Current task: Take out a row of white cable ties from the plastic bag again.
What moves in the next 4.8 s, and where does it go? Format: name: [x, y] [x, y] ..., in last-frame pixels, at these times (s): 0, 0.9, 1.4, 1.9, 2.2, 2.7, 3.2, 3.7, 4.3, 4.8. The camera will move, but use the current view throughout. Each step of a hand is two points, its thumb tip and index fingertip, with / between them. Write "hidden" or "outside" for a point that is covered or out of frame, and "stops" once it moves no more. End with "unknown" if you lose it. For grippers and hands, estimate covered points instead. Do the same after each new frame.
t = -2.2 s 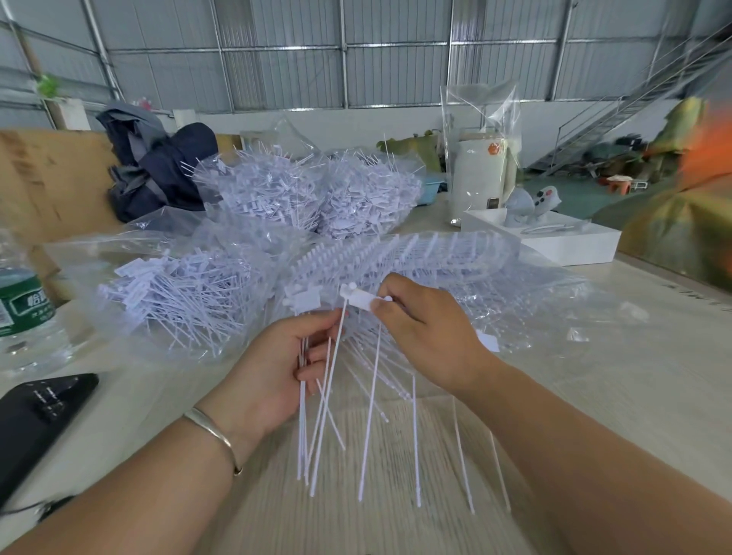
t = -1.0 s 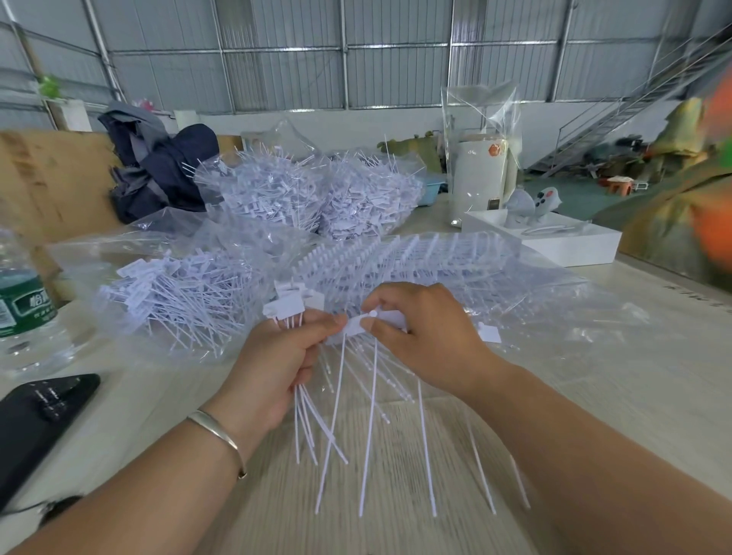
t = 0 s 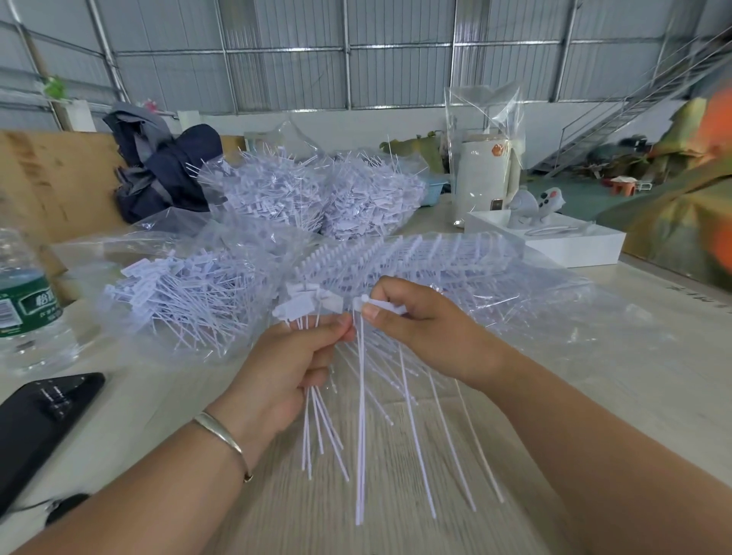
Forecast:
short row of white cable ties: [381, 306] [378, 315] [379, 307] [378, 310] [381, 319] [386, 327] [367, 324] [374, 300] [381, 287] [387, 290]
bundle of white cable ties: [307, 338] [313, 349] [310, 344] [321, 340] [307, 333] [309, 334] [287, 327] [304, 322] [319, 350] [311, 343]
left hand: [348, 323]/[348, 327] [348, 307]/[345, 322] [353, 327]/[336, 328] [330, 298]/[338, 319] [337, 302]/[336, 314] [357, 325]/[350, 335] [332, 316]/[325, 332] [348, 309]/[339, 319] [338, 313]/[342, 326] [332, 303]/[341, 318]
right hand: [361, 306]/[388, 324] [358, 313]/[383, 326] [376, 308]/[386, 317] [379, 299]/[366, 303] [376, 304]/[365, 302] [366, 318]/[369, 305] [354, 309]/[399, 318] [375, 295]/[386, 314] [374, 283]/[390, 313] [399, 310]/[387, 305]

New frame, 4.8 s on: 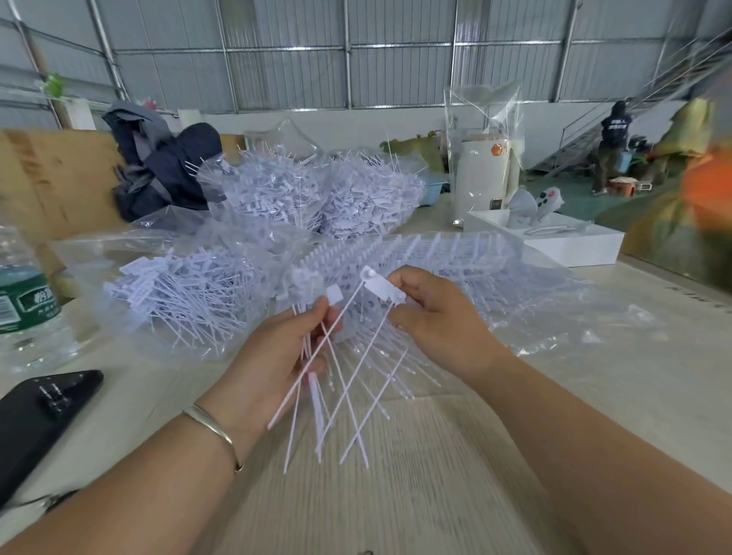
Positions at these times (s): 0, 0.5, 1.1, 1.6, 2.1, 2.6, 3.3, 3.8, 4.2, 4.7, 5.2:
short row of white cable ties: [384, 288] [377, 329] [376, 316] [373, 307] [359, 308] [376, 318] [393, 306] [384, 297] [378, 311] [375, 314] [374, 317]
bundle of white cable ties: [309, 341] [308, 322] [306, 325] [305, 320] [326, 324] [333, 321] [301, 325] [315, 327] [306, 322] [301, 316] [324, 311]
left hand: [330, 301]/[339, 316] [355, 324]/[344, 316] [351, 319]/[347, 326] [348, 316]/[346, 326] [349, 325]/[355, 334] [346, 313]/[352, 327] [342, 311]/[330, 317] [350, 313]/[346, 318] [358, 315]/[344, 328] [345, 307]/[334, 325] [341, 309]/[335, 342]
right hand: [396, 309]/[384, 303] [394, 305]/[390, 314] [385, 298]/[373, 297] [379, 295]/[386, 314] [361, 297]/[376, 324] [376, 308]/[404, 332] [401, 286]/[436, 304] [401, 297]/[411, 311] [382, 313]/[371, 307] [391, 316]/[363, 307] [384, 314]/[366, 306]

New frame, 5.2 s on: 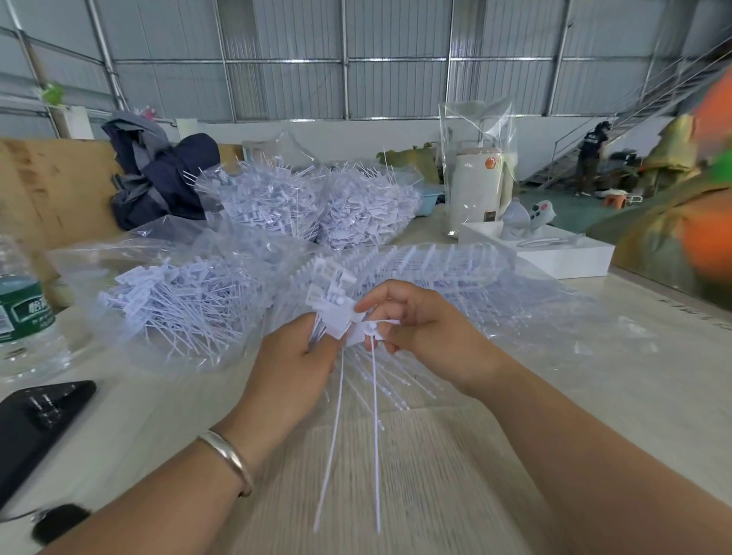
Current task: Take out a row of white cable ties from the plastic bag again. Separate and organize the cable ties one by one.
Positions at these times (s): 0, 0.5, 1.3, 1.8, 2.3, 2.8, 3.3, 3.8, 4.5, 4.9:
short row of white cable ties: [369, 328] [355, 326] [372, 313] [382, 309] [360, 315] hidden hidden hidden hidden hidden
bundle of white cable ties: [320, 323] [329, 322] [303, 327] [306, 329] [318, 330] [296, 333] [295, 322] [287, 314] [149, 267] [153, 268]
left hand: [337, 320]/[330, 353] [351, 330]/[362, 341] [346, 314]/[331, 348] [354, 335]/[332, 340] [341, 318]/[355, 335] [303, 285]/[306, 310] [290, 285]/[310, 290] [295, 276]/[308, 283] [163, 278]/[154, 282] [176, 282]/[168, 287]
right hand: [379, 326]/[361, 317] [358, 331]/[370, 337] [374, 304]/[384, 323] [381, 309]/[392, 318] [358, 320]/[378, 332] [310, 372]/[301, 361] [302, 387]/[294, 382] [301, 392]/[301, 397] [216, 263]/[224, 233] [258, 261]/[253, 252]

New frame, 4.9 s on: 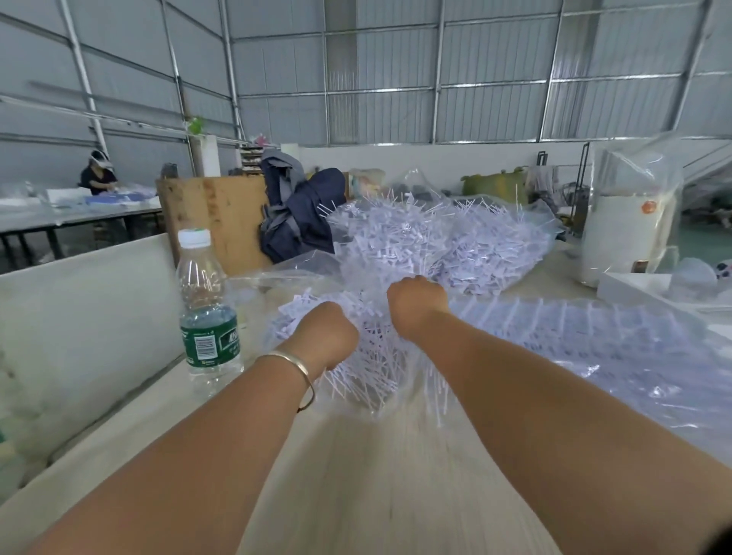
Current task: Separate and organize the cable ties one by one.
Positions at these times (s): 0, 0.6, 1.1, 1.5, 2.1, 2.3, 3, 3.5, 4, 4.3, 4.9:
clear plastic bag of loose cable ties: [332, 320] [341, 301] [356, 323] [353, 332] stops
clear plastic bag of cable tie rows: [578, 349] [578, 349] [578, 349] [578, 349] [592, 360] [588, 360] [619, 376] [643, 383] [649, 384] [679, 395] [728, 496]
long row of white cable ties: hidden hidden hidden hidden hidden hidden hidden hidden [565, 453] [596, 480] outside
left hand: [342, 325]/[342, 334] [372, 311]/[364, 302] [374, 269]/[380, 283] [575, 449]/[572, 379] [539, 338]/[546, 364] [523, 383]/[513, 365] [530, 369]/[528, 380] [547, 389]/[542, 376] [546, 414]/[546, 371] [570, 433]/[558, 378] [570, 438]/[535, 375]
right hand: [408, 308]/[401, 297] [437, 218]/[425, 233] [503, 275]/[493, 280] [658, 458]/[651, 486] [596, 411]/[578, 397] [585, 425]/[573, 424] [564, 448]/[540, 407] [551, 440]/[519, 388] [568, 440]/[553, 404] [592, 450]/[562, 430] [650, 518]/[651, 488]

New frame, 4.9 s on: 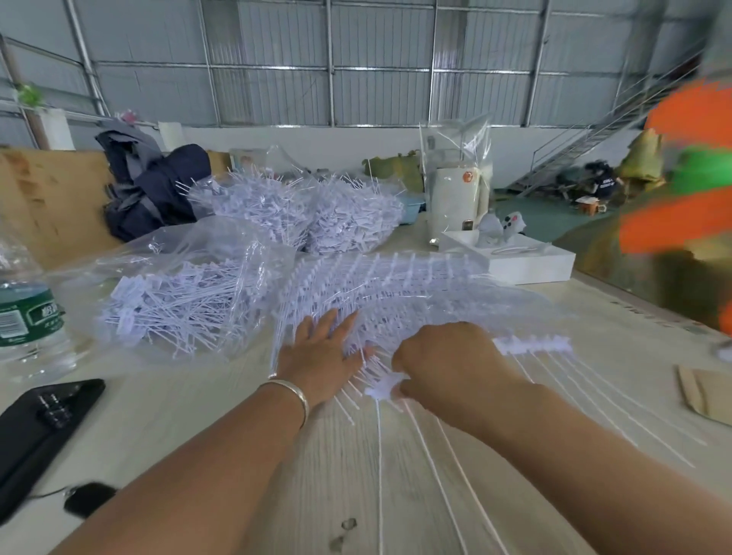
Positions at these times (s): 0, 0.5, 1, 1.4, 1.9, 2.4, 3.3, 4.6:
long row of white cable ties: [480, 360] [509, 383] [460, 304] [400, 287] [415, 297] [422, 273] [444, 347] [447, 352]
left hand: [369, 347]/[352, 308] [346, 371]/[344, 321] [326, 315]/[325, 329] [294, 290]/[295, 302] [332, 327]/[331, 336] [319, 331]/[321, 337] [332, 348]/[336, 349] [339, 361]/[335, 364]
right hand: [385, 377]/[395, 360] [385, 368]/[410, 348] [344, 310]/[347, 288] [359, 285]/[378, 277] [369, 302]/[410, 283] [348, 293]/[396, 265] [380, 346]/[367, 343] [372, 359]/[364, 352]

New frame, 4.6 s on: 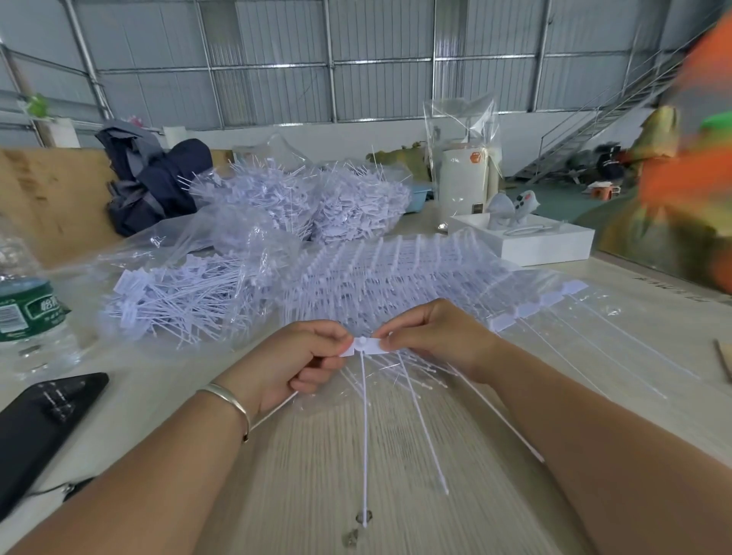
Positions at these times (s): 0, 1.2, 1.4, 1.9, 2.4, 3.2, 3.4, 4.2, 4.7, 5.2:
small bunch of white cable ties: hidden hidden [294, 365] [301, 370] [297, 368] [312, 348] [298, 361] [307, 352] [305, 349] [321, 352]
left hand: [348, 346]/[343, 348] [350, 314]/[337, 317] [351, 341]/[338, 335] [343, 295]/[342, 324] [348, 317]/[340, 320] [339, 298]/[326, 310] [351, 317]/[328, 323] [359, 315]/[345, 326] [344, 312]/[338, 319] [358, 324]/[362, 330]
right hand: [383, 342]/[374, 335] [384, 328]/[376, 313] [386, 333]/[380, 329] [384, 319]/[391, 321] [381, 309]/[389, 317] [383, 315]/[379, 309] [388, 316]/[377, 312] [371, 315]/[352, 288] [381, 302]/[419, 315] [369, 314]/[390, 330]

